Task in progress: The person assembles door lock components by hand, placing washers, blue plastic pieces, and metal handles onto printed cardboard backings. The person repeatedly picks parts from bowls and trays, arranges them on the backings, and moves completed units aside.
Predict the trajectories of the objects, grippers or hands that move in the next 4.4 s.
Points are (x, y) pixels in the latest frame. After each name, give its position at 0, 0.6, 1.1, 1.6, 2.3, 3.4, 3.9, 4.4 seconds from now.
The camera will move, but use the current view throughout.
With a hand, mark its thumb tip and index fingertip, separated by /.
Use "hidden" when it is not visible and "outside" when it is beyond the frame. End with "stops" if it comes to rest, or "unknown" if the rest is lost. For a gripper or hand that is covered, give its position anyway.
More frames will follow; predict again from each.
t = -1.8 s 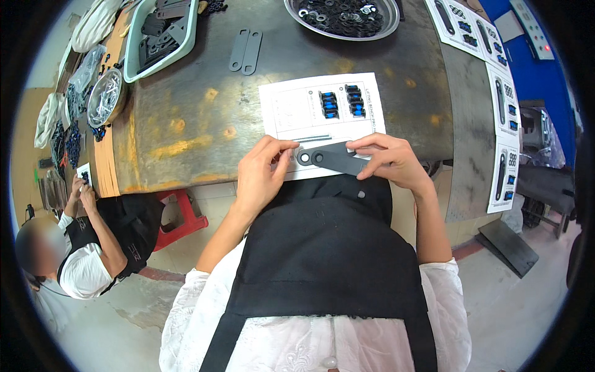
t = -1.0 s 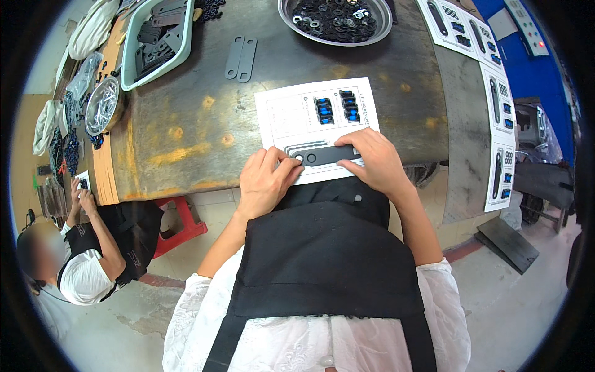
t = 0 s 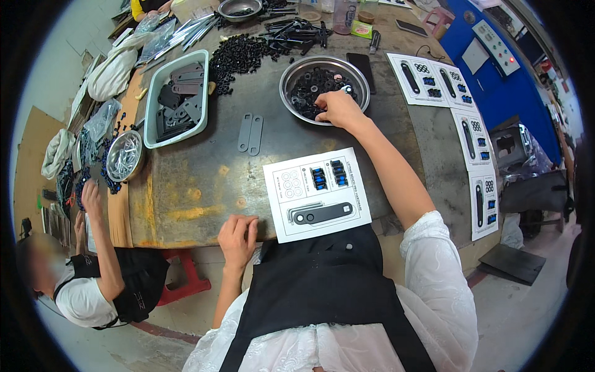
bunch of black washers: hidden (336, 99) (297, 181) (296, 180) (295, 176) (295, 181) stops
left hand: (256, 220)/(255, 219) (258, 216)/(255, 215) (248, 214)/(245, 212) (257, 214)/(253, 214) (290, 204)/(292, 195) (286, 191)/(289, 183) (289, 180)/(293, 171) (285, 186)/(289, 176)
right hand: (319, 120)/(317, 104) (336, 101)/(334, 94) (301, 180)/(293, 172) (308, 179)/(295, 161) (302, 191)/(294, 188) (308, 185)/(305, 181) (302, 168)/(298, 163) (306, 177)/(302, 174)

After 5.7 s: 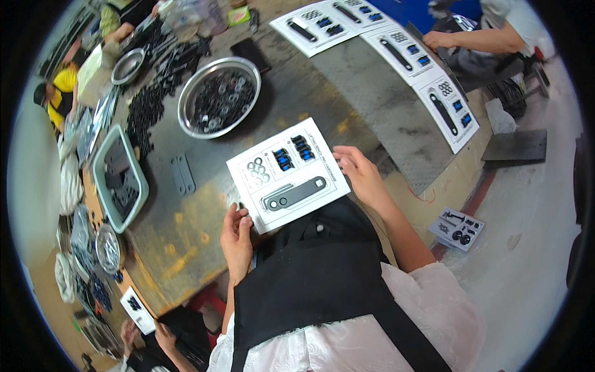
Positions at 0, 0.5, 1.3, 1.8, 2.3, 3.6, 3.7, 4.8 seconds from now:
printed cardboard backing with blue bolts: (288, 175) (323, 151) (337, 108) (331, 86) (327, 77) stops
flat dark metal handle plate: (301, 193) (325, 172) (323, 120) (320, 97) (317, 87) stops
flat dark metal handle plate: (278, 202) (302, 164) (308, 103) (306, 82) (305, 73) stops
bunch of black washers: (258, 171) (301, 128) (334, 77) (328, 58) (327, 52) stops
left hand: (244, 219)/(236, 204) (270, 151)/(265, 136) (287, 105)/(282, 90) (297, 105)/(285, 77) (297, 94)/(285, 68) (293, 94)/(282, 72) (293, 94)/(282, 72) (285, 107)/(282, 86)
right hand: (342, 159)/(337, 150) (381, 172)/(376, 159) (369, 168)/(376, 142) (367, 141)/(373, 117) (364, 132)/(369, 109) (359, 131)/(369, 107) stops

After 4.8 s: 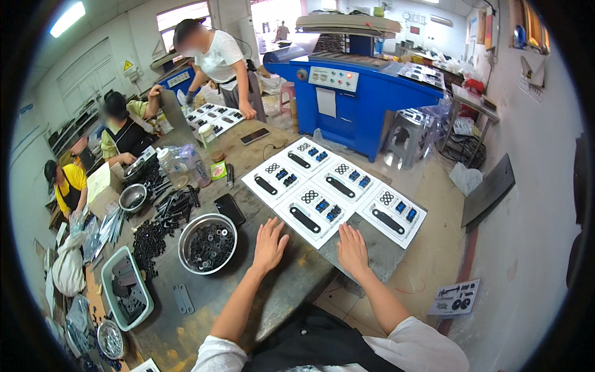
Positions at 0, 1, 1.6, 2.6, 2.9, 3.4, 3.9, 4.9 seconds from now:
printed cardboard backing with blue bolts: (145, 366) outside outside (252, 319) stops
bunch of black washers: hidden hidden hidden hidden hidden (238, 245) (220, 304) (235, 316)
left hand: (285, 239)/(280, 225) outside outside (235, 345)/(226, 340) (223, 336)/(222, 337) (223, 348)/(224, 348) (217, 343)/(218, 343) (239, 336)/(238, 326)
right hand: (338, 244)/(342, 226) (310, 244)/(300, 237) (244, 340)/(230, 336) (301, 292)/(293, 289) (267, 261)/(259, 258) (238, 249)/(235, 242) (219, 305)/(216, 301) (227, 297)/(222, 300)

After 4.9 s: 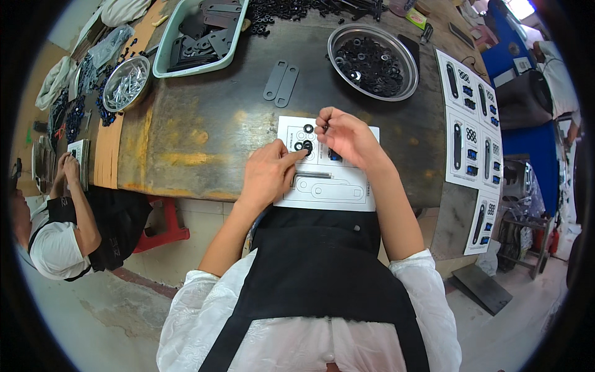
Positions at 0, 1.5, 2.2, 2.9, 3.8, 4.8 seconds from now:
flat dark metal handle plate: (275, 80) (275, 80) (275, 80) (275, 80) (270, 81) (263, 79)
left hand: (288, 165)/(300, 155) (287, 144)/(302, 132) (286, 148)/(299, 135) (286, 156)/(300, 145) (267, 83)/(256, 80) (260, 87)/(254, 76)
right hand: (329, 118)/(319, 116) (321, 141)/(318, 137) (315, 141)/(313, 137) (315, 154)/(313, 149) (298, 87)/(307, 78) (298, 89)/(299, 84)

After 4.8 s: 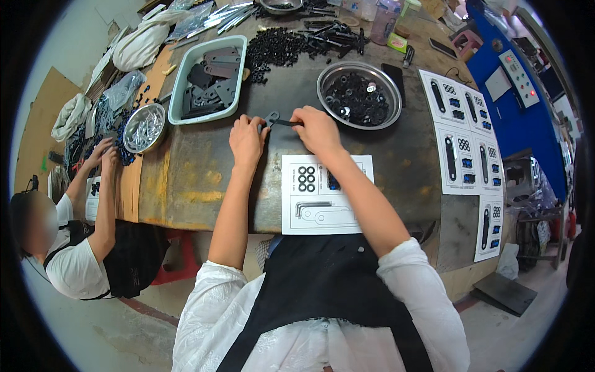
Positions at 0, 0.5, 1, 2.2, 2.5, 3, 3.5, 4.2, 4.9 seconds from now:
printed cardboard backing with blue bolts: (327, 194) (327, 194) (327, 194) (327, 194) (327, 194) (329, 195) (382, 211) (430, 244) (428, 248)
bunch of black washers: (306, 179) (306, 179) (306, 179) (306, 179) (306, 179) (303, 179) (368, 188) (433, 221) (432, 226)
flat dark metal handle plate: (290, 123) (330, 221) (345, 218) (319, 213) (319, 213) (314, 215) (365, 222) (418, 244) (415, 247)
flat dark metal handle plate: (267, 123) (271, 126) (351, 219) (335, 215) (333, 215) (334, 215) (378, 231) (420, 259) (416, 263)
left hand: (265, 130)/(259, 121) (269, 131)/(262, 128) (342, 221)/(340, 215) (305, 222)/(301, 219) (305, 222)/(302, 218) (269, 205)/(270, 198) (329, 201)/(329, 194) (405, 220)/(406, 211) (405, 225)/(407, 215)
right hand: (298, 130)/(297, 125) (338, 228)/(332, 216) (350, 228)/(352, 208) (342, 223)/(342, 208) (341, 223)/(342, 206) (378, 207)/(378, 192) (408, 245)/(419, 226) (429, 285)/(442, 273) (420, 290)/(435, 280)

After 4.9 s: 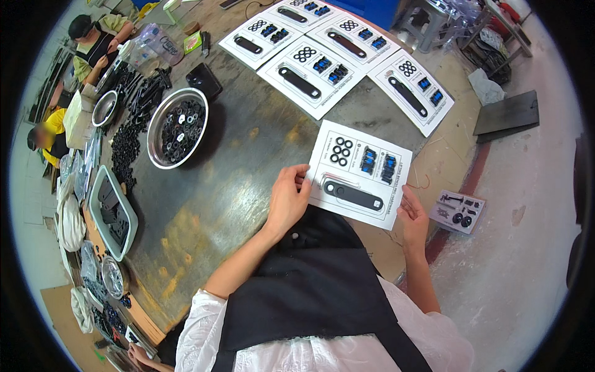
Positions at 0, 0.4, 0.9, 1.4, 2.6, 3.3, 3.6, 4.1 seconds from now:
printed cardboard backing with blue bolts: (358, 174) (379, 157) (374, 148) (373, 145) (375, 133) stops
bunch of black washers: (341, 152) (366, 131) (371, 119) (369, 117) (369, 105) stops
flat dark metal handle plate: (336, 190) (355, 165) (353, 149) (352, 146) (351, 130) stops
flat dark metal handle plate: (359, 197) (376, 178) (370, 165) (367, 162) (366, 147) stops
left hand: (308, 180)/(305, 168) (331, 152)/(329, 141) (324, 124)/(294, 99) (319, 121)/(293, 98) (336, 145)/(331, 122) stops
right hand: (398, 210)/(405, 187) (410, 199)/(419, 177) (402, 198)/(411, 179) (398, 196)/(407, 177) (395, 185)/(404, 168) (432, 131)/(441, 122) (429, 124)/(439, 117) (423, 126)/(439, 118)

